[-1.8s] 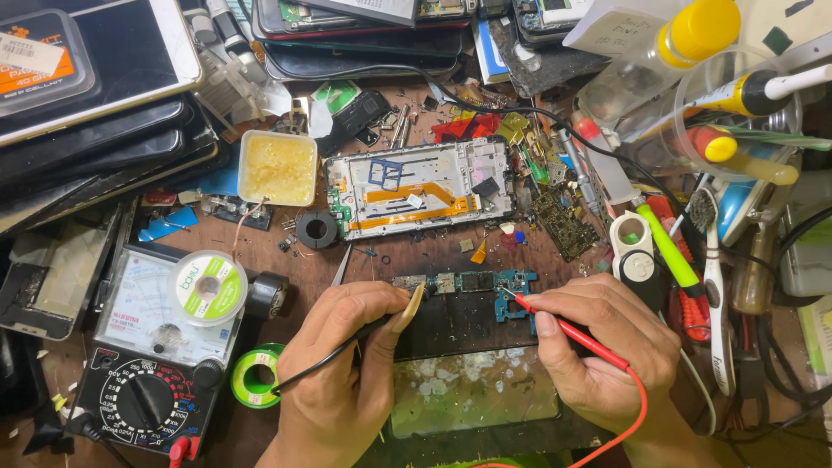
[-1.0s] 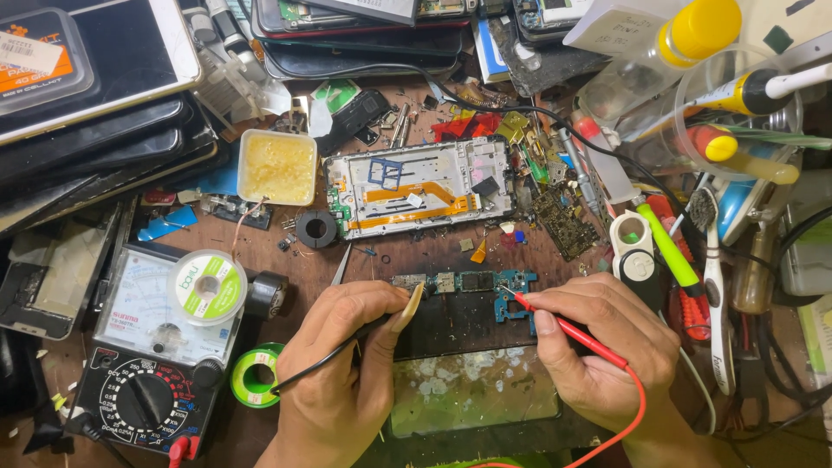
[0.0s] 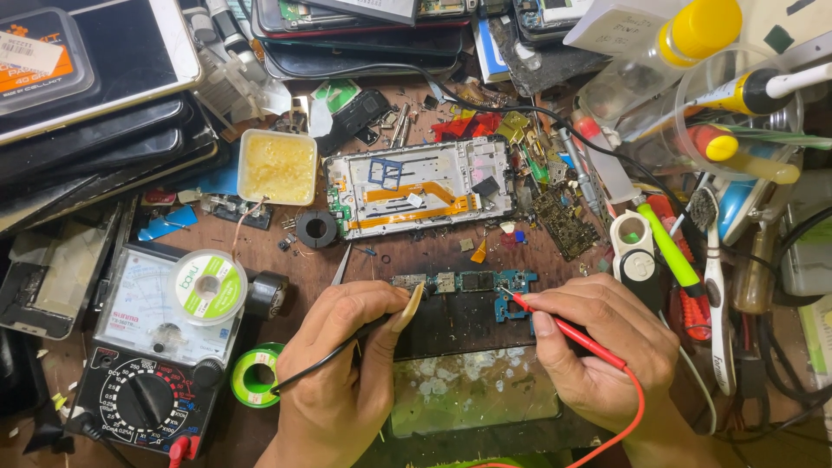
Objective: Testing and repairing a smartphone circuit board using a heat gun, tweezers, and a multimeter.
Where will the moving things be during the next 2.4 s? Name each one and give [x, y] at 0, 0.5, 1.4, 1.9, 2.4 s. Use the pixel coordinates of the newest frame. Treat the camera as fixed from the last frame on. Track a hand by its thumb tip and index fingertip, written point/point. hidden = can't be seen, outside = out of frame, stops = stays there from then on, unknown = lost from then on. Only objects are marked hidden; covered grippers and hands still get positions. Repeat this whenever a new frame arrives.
red multimeter probe: [568, 330] [566, 330] [573, 333] [584, 347] [600, 351]
black multimeter probe: [369, 325] [370, 325] [369, 328] [365, 343] [343, 363]
left hand: [395, 311]/[401, 307] [395, 311]/[400, 307] [399, 310]/[399, 306] [400, 320]/[398, 318] [383, 334]/[385, 327]
right hand: [541, 308]/[529, 301] [537, 307]/[527, 301] [545, 310]/[531, 304] [552, 322]/[539, 315] [575, 327]/[562, 315]

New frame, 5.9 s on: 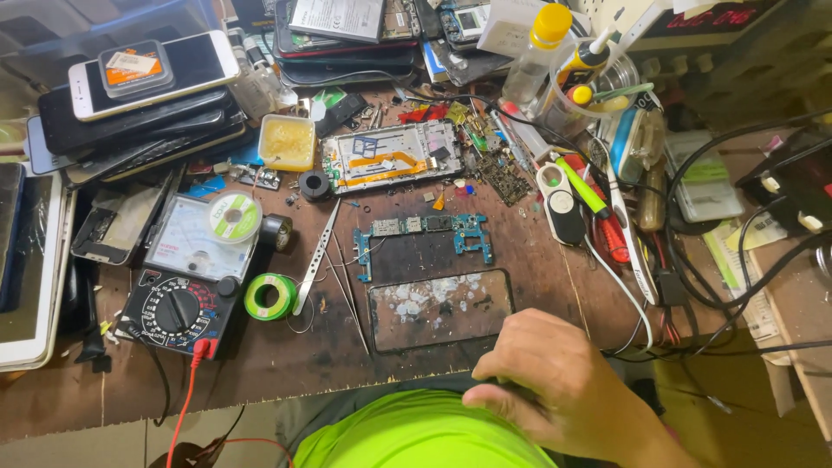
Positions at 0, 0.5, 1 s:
right hand: [466, 400]/[483, 383] [520, 341]/[530, 331] [556, 309]/[561, 301]

